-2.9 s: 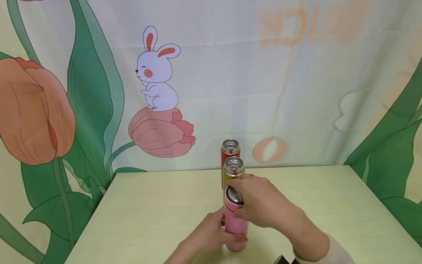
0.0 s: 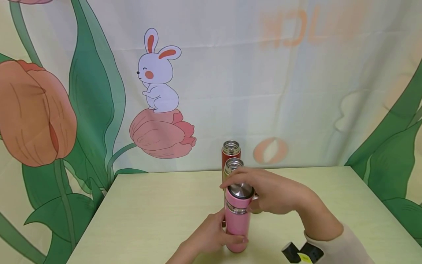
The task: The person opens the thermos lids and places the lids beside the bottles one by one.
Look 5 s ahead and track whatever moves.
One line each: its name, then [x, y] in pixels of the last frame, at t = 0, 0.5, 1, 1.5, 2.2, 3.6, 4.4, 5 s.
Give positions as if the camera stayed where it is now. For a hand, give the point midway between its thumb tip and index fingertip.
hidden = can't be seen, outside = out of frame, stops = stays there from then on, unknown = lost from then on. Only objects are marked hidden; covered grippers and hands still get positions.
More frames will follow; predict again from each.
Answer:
pink thermos bottle: [237, 228] [236, 229] [237, 227] [237, 226] [237, 225] [237, 226] [236, 225] [225, 215]
pink thermos lid: [240, 194] [244, 192] [251, 189] [261, 189] [268, 203] [268, 215] [269, 217] [263, 215]
left hand: [236, 215] [235, 216] [235, 216] [235, 216] [235, 217] [235, 217] [235, 221] [224, 211]
right hand: [229, 191] [231, 189] [238, 186] [246, 185] [255, 196] [254, 206] [254, 208] [249, 206]

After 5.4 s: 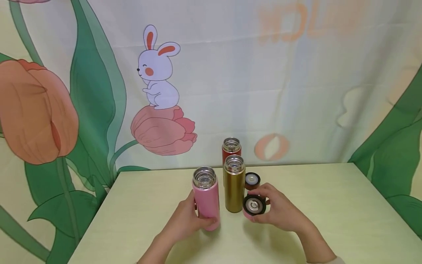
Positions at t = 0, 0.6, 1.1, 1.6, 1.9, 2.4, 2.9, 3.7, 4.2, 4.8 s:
pink thermos bottle: [208, 202] [190, 194] [183, 191] [179, 188] [176, 186] [172, 184] [173, 178] [178, 173] [181, 174] [183, 171]
pink thermos lid: [254, 207] [236, 210] [222, 211] [211, 205] [207, 201] [203, 198] [202, 192] [202, 187] [203, 187] [207, 186]
left hand: [207, 198] [191, 192] [185, 189] [180, 186] [178, 184] [174, 182] [174, 177] [179, 172] [181, 172] [183, 171]
right hand: [240, 198] [225, 201] [213, 200] [203, 196] [199, 192] [197, 188] [196, 183] [197, 178] [199, 178] [202, 177]

